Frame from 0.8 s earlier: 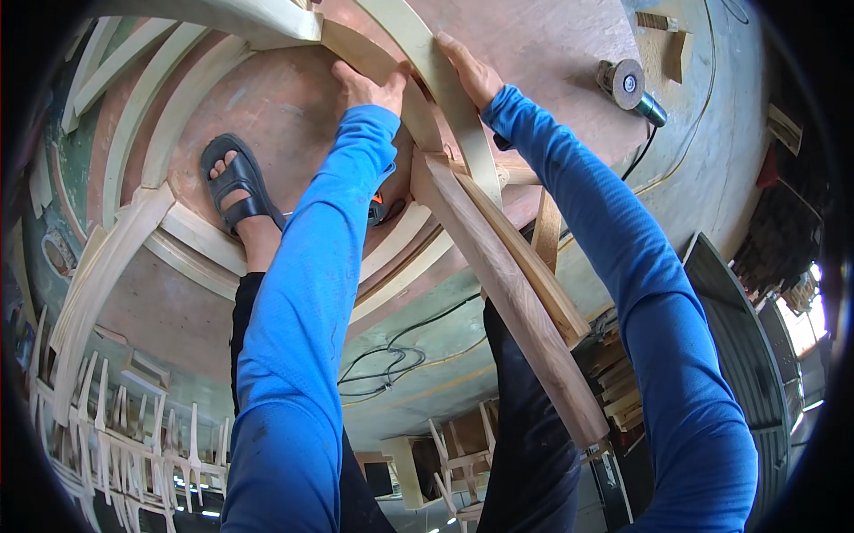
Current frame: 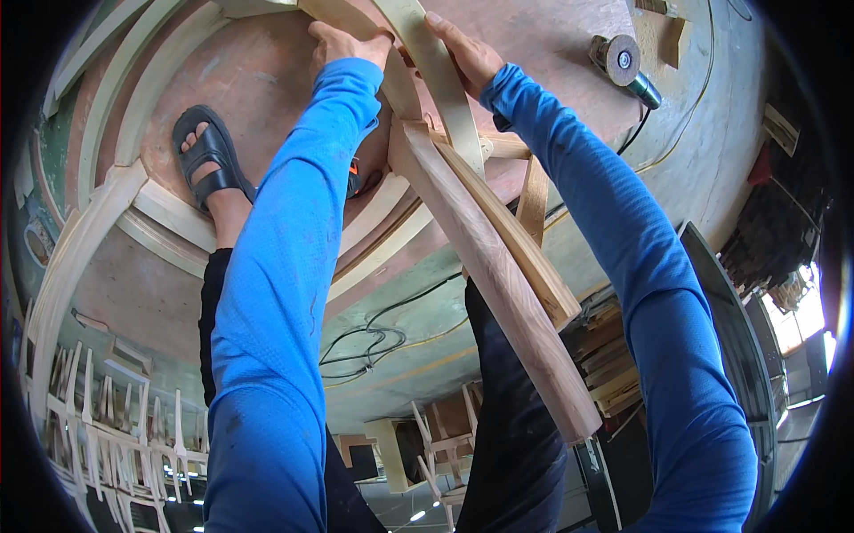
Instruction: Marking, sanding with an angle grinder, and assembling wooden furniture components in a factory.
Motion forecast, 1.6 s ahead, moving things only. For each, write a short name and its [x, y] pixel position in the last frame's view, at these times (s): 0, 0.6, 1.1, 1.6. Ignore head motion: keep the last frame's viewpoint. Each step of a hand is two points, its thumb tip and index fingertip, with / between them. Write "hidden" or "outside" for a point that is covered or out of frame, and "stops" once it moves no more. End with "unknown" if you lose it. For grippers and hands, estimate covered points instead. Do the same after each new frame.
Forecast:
curved pale wooden slat: [439, 73] [442, 81] [428, 54] [433, 52]
right hand: [429, 24]/[409, 46] [425, 27]/[409, 42] [411, 60]/[411, 70] [417, 60]/[418, 69]

